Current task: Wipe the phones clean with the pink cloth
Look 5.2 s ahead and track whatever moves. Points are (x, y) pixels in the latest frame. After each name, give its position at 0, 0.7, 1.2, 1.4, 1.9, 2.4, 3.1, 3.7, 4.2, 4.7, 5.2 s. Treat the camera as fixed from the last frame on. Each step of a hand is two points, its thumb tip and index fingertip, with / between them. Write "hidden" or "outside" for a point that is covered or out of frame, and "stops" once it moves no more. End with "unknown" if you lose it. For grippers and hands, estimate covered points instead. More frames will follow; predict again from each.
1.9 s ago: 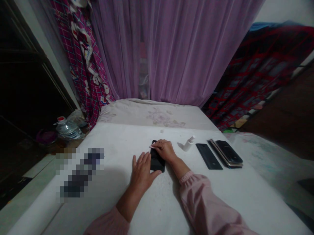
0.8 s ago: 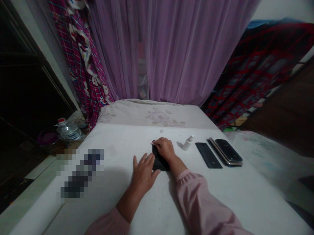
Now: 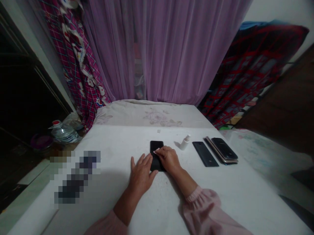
black smartphone: (157, 156) (158, 157) (158, 156) (157, 156) (153, 156) (154, 161) (153, 156) (154, 152) stops
small pale pink cloth: (156, 151) (160, 152) (158, 144) (159, 155) (167, 156) (168, 156) (166, 157) (161, 146) (160, 149) (161, 152) (159, 144)
left hand: (155, 169)/(154, 156) (155, 169)/(154, 157) (155, 169)/(154, 157) (154, 169)/(154, 157) (158, 168)/(152, 163) (143, 157)/(157, 148) (150, 163)/(148, 148) (151, 157)/(147, 145) stops
right hand: (157, 152)/(153, 152) (161, 153)/(157, 152) (159, 145)/(157, 144) (160, 156)/(157, 156) (170, 157)/(167, 156) (171, 158)/(167, 156) (169, 159)/(165, 157) (164, 146)/(159, 145) (163, 150)/(159, 149) (164, 153)/(159, 152) (162, 145)/(158, 145)

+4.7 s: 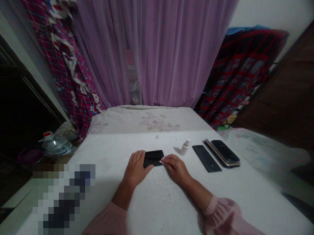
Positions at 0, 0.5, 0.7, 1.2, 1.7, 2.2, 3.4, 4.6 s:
small pale pink cloth: (161, 161) (158, 152) (160, 160) (158, 153) (155, 150) (155, 155) (161, 163) (161, 152)
right hand: (164, 162)/(159, 161) (161, 153)/(157, 152) (163, 161)/(158, 160) (160, 155)/(156, 155) (158, 151)/(155, 151) (157, 155)/(153, 156) (163, 164)/(159, 163) (164, 155)/(160, 154)

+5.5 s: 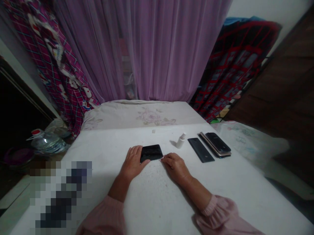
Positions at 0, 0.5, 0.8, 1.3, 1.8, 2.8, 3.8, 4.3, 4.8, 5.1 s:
small pale pink cloth: (162, 160) (155, 147) (154, 148) (150, 144) (152, 150) (152, 147) (154, 143) (158, 154) (156, 148) (156, 148)
right hand: (163, 161)/(160, 161) (157, 148)/(154, 148) (156, 150)/(152, 149) (153, 145)/(149, 145) (154, 151)/(150, 151) (154, 149)/(150, 149) (157, 145)/(153, 144) (160, 156)/(156, 157) (158, 148)/(154, 148) (159, 149)/(155, 149)

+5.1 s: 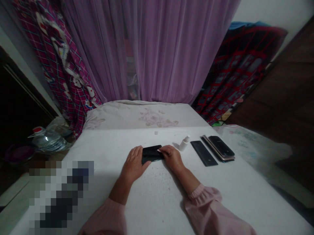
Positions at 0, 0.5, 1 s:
small pale pink cloth: (159, 150) (157, 144) (160, 152)
right hand: (162, 151)/(158, 151) (160, 144)/(156, 144) (163, 153)/(159, 152)

